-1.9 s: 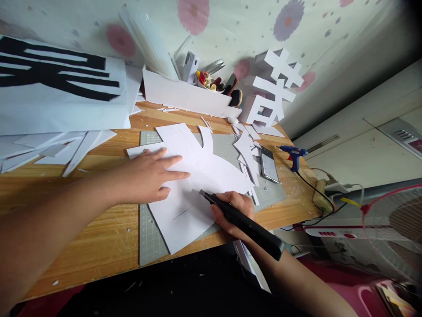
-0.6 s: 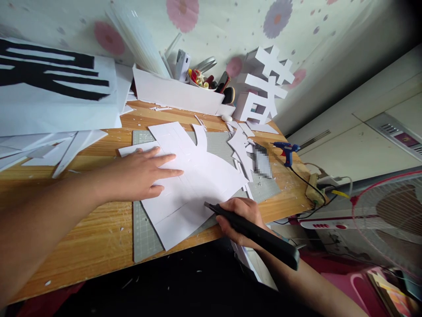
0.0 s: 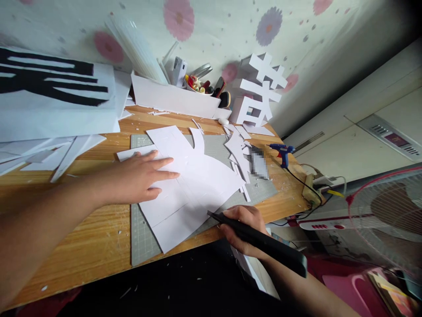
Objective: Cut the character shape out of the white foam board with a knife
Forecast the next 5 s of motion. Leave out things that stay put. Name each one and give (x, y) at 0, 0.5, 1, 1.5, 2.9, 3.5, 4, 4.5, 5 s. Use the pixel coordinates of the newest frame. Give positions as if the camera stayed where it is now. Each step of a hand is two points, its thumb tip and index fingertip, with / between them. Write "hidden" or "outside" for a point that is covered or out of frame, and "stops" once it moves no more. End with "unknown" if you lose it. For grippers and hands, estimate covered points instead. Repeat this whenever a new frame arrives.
black utility knife: (257, 240) (231, 182) (218, 181) (216, 181) (256, 238) (234, 259) (231, 188) (218, 178) (214, 181)
partly cut white foam board: (181, 186) (181, 186) (181, 186) (181, 186) (181, 186) (165, 186) (163, 186) (159, 187) (159, 187)
left hand: (156, 185)/(176, 177) (155, 187)/(174, 181) (156, 188)/(175, 182) (156, 189)/(176, 181) (156, 190)/(174, 179) (163, 193)/(178, 171) (165, 201)/(179, 177) (152, 190)/(174, 203) (152, 190)/(173, 206)
right hand: (223, 225)/(225, 225) (200, 176)/(201, 169) (192, 178)/(193, 171) (191, 177)/(191, 173) (222, 224)/(218, 220) (195, 237)/(192, 227) (199, 199)/(199, 183) (193, 179)/(199, 186) (186, 185)/(196, 191)

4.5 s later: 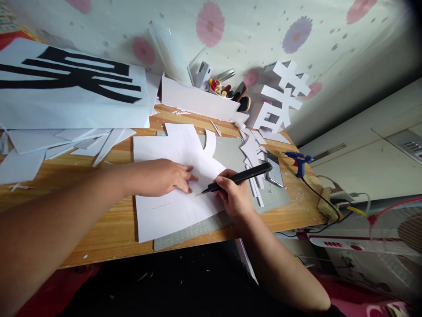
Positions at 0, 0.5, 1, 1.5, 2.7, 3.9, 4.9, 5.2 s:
black utility knife: (237, 179) (233, 181) (233, 183) (235, 182) (242, 178) (233, 176) (224, 190) (224, 193)
left hand: (172, 183)/(191, 198) (173, 184)/(190, 201) (168, 184)/(190, 202) (167, 186)/(190, 202) (166, 187)/(185, 200) (183, 180)/(184, 180) (181, 179)/(190, 176) (181, 178)/(192, 173)
right hand: (214, 177)/(217, 185) (207, 182)/(214, 189) (205, 186)/(212, 191) (210, 186)/(218, 190) (217, 181)/(224, 185) (207, 170)/(214, 167) (200, 181)/(206, 176) (201, 183)/(206, 180)

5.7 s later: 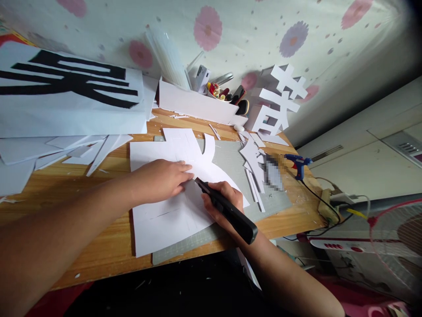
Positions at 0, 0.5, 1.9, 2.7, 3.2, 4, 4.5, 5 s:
black utility knife: (227, 208) (229, 218) (229, 211) (229, 216) (232, 224) (236, 234) (243, 249) (259, 280)
left hand: (180, 184)/(190, 180) (170, 177)/(192, 178) (172, 179)/(193, 181) (169, 180)/(194, 182) (167, 180)/(194, 182) (167, 178)/(193, 181) (166, 177)/(193, 180) (164, 176)/(192, 179)
right hand: (205, 196)/(207, 193) (207, 202)/(210, 200) (204, 197)/(209, 192) (206, 201)/(210, 198) (209, 206)/(212, 204) (211, 214)/(214, 213) (216, 223)/(217, 223) (228, 247)/(227, 243)

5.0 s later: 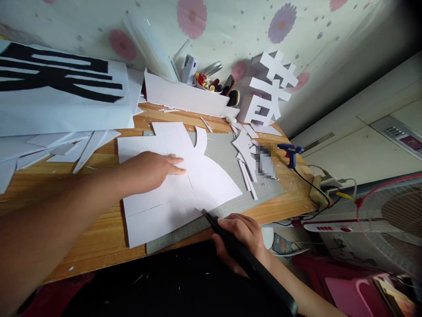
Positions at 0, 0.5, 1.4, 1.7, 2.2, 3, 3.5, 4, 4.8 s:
black utility knife: (247, 260) (256, 228) (216, 188) (216, 188) (214, 189) (217, 201) (221, 214) (230, 235) (245, 262)
left hand: (155, 171)/(185, 173) (159, 172)/(183, 173) (164, 175)/(181, 177) (164, 176)/(181, 177) (165, 175)/(182, 176) (160, 174)/(184, 175) (157, 172)/(185, 173) (156, 172)/(184, 172) (160, 171)/(182, 171)
right hand: (219, 233)/(217, 229) (221, 210)/(224, 202) (193, 179)/(194, 170) (192, 180)/(193, 171) (192, 181)/(193, 175) (195, 190)/(195, 185) (200, 200)/(198, 196) (206, 217)/(203, 210) (218, 242)/(216, 232)

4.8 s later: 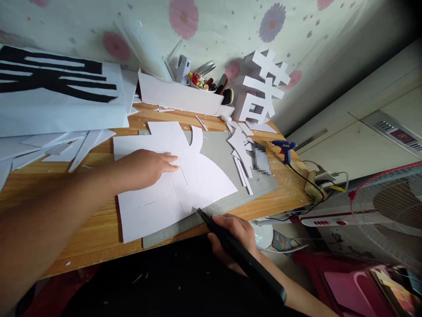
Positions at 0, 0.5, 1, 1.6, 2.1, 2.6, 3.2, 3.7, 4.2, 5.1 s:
black utility knife: (239, 253) (235, 164) (214, 142) (213, 146) (213, 146) (213, 146) (215, 145) (216, 145) (217, 145) (221, 168)
right hand: (212, 236)/(211, 225) (207, 167)/(209, 158) (194, 143)/(203, 150) (189, 152)/(195, 155) (189, 152)/(195, 155) (190, 152)/(195, 155) (193, 150)/(199, 154) (194, 150)/(201, 153) (195, 149)/(202, 153) (196, 161)/(203, 161)

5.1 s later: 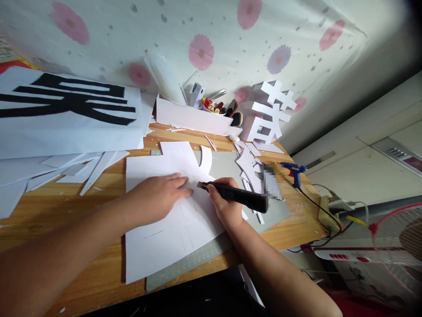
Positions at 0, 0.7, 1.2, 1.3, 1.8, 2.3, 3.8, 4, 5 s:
black utility knife: (233, 195) (232, 194) (231, 195) (230, 196) (229, 208) (231, 216) (240, 244) (242, 249) (251, 272)
right hand: (208, 186)/(215, 185) (205, 186)/(212, 185) (207, 186)/(211, 186) (207, 187)/(211, 187) (206, 193)/(211, 196) (208, 200)/(213, 204) (213, 220)/(218, 222) (215, 223)/(219, 226) (222, 240)/(225, 241)

